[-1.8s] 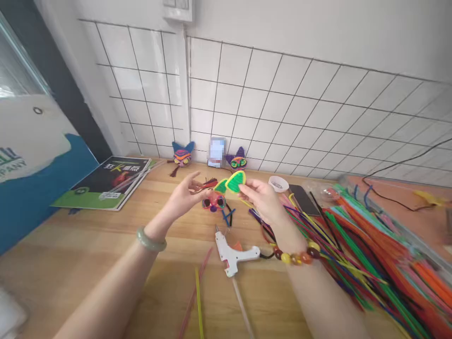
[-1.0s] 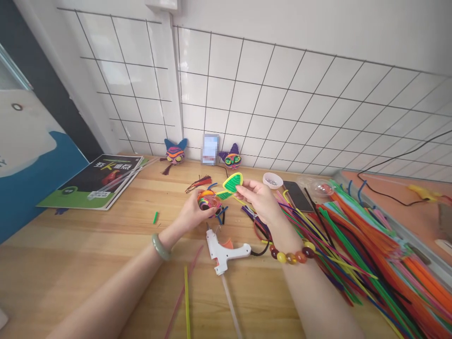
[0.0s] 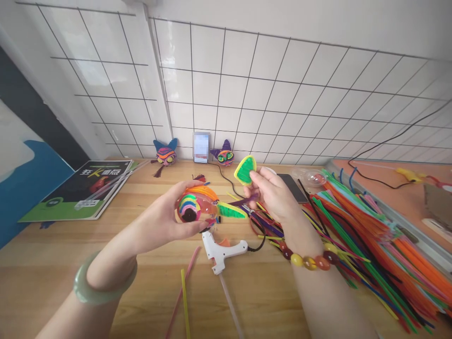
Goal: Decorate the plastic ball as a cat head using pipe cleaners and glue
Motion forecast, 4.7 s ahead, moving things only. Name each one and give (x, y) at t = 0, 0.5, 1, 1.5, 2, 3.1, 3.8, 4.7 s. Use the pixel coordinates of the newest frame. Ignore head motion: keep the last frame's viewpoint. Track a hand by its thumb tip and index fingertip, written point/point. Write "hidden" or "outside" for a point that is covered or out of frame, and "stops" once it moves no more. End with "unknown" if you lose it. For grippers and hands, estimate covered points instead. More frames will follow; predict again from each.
plastic ball cat head with pipe cleaner decorations: (198, 207) (214, 214) (215, 213) (217, 213) (221, 220) stops
green pipe cleaner ear with yellow edge: (245, 170) (225, 182) (222, 184) (221, 185) (221, 188) stops
left hand: (211, 222)/(206, 186) (224, 227)/(218, 194) (225, 225)/(216, 179) (227, 224)/(221, 189) (230, 222)/(226, 199) (233, 219)/(225, 198) stops
right hand: (248, 172)/(247, 177) (233, 186)/(230, 189) (229, 188)/(227, 191) (228, 189)/(226, 191) (228, 190)/(229, 197) (227, 193)/(233, 199) stops

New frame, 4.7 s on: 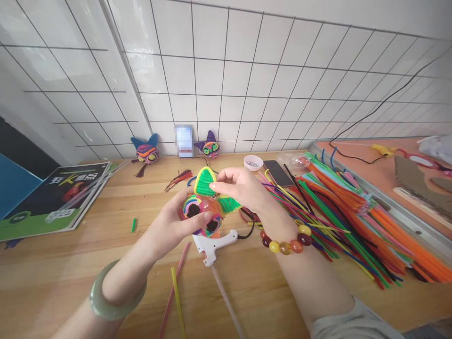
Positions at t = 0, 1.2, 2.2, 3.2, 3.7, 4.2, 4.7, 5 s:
plastic ball cat head with pipe cleaner decorations: (203, 214) (152, 176) (191, 194) (195, 196) stops
green pipe cleaner ear with yellow edge: (206, 183) (216, 194) stops
white hot glue gun: (211, 246) (204, 247) (241, 220) (241, 222) (242, 222) stops
left hand: (215, 212)/(210, 192) (170, 178)/(157, 158) (204, 203)/(183, 178) (204, 207)/(192, 181) stops
right hand: (206, 186)/(216, 191) (227, 241)/(203, 237) (236, 232)/(234, 221) (236, 234)/(236, 234) (236, 234)/(236, 232) (237, 234)/(237, 236) (238, 233)/(236, 234) (237, 233)/(234, 230)

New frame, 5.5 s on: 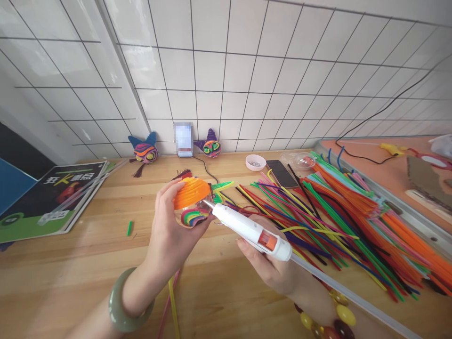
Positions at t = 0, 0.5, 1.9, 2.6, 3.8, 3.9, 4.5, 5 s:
plastic ball cat head with pipe cleaner decorations: (192, 201) (192, 201) (192, 199) (191, 199) (193, 200) (192, 200) (165, 187) (143, 176)
white hot glue gun: (250, 232) (249, 235) (252, 224) (252, 225) (248, 236) (251, 235) (228, 242) (204, 261)
right hand: (242, 238)/(239, 239) (242, 241)/(238, 240) (242, 234)/(245, 240) (242, 236)/(245, 241) (240, 245)/(244, 255) (242, 244)/(245, 252) (229, 253)/(223, 245) (231, 265)/(209, 247)

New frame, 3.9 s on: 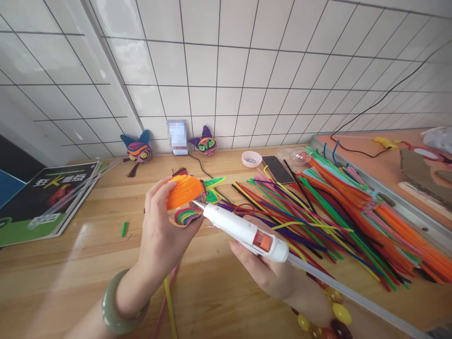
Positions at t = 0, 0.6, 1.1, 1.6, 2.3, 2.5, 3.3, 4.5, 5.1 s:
plastic ball cat head with pipe cleaner decorations: (186, 199) (157, 186) (135, 176) (159, 183) (187, 206) (195, 213) (203, 227) (205, 230) (205, 231)
green pipe cleaner ear with yellow edge: (211, 196) (211, 196) (211, 196) (208, 196) (219, 184) (218, 184) (216, 195) (212, 197) (209, 200)
white hot glue gun: (244, 233) (222, 240) (200, 260) (203, 263) stops
right hand: (236, 242)/(239, 250) (224, 251)/(218, 243) (228, 262)/(205, 245) (207, 195)/(208, 189) (223, 183)/(220, 180) (220, 181)/(214, 177) (216, 191)/(214, 188) (214, 198)/(208, 186) (212, 200)/(206, 187)

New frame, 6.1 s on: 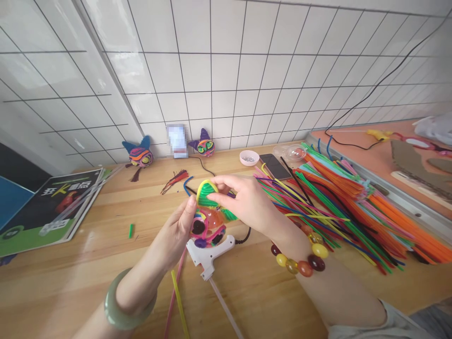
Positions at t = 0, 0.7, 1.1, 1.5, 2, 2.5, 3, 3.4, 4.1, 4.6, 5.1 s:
green pipe cleaner ear with yellow edge: (207, 194) (207, 194) (208, 196) (211, 198) (214, 200) stops
left hand: (203, 197)/(214, 197) (205, 198)/(214, 197) (204, 201)/(214, 198) (206, 202)/(215, 201) (210, 204)/(219, 205) (210, 202)/(220, 206) (210, 201)/(220, 205) (209, 202)/(219, 204) (210, 203)/(221, 205) stops
right hand: (210, 197)/(206, 188) (212, 200)/(203, 185) (214, 203)/(204, 188) (214, 207)/(204, 194) (217, 209)/(206, 198) (219, 210)/(206, 198) (220, 209)/(208, 205) (220, 208)/(206, 200) (224, 210)/(216, 208) (222, 210)/(209, 200) (223, 210)/(208, 198)

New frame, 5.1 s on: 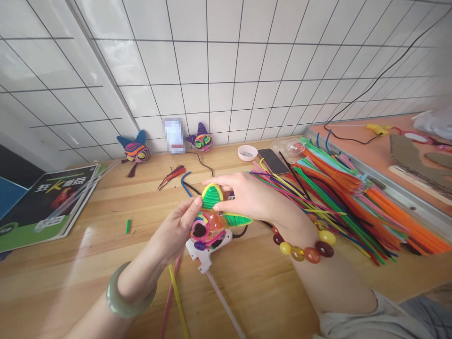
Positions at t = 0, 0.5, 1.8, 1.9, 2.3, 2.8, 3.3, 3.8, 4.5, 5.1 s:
left hand: (208, 197)/(219, 197) (209, 198)/(220, 197) (210, 199)/(220, 199) (210, 199)/(220, 199) (211, 199)/(219, 199) (212, 200)/(219, 199) (221, 223)/(218, 207) (225, 225)/(219, 206) (219, 219)/(218, 209) (215, 207)/(219, 206)

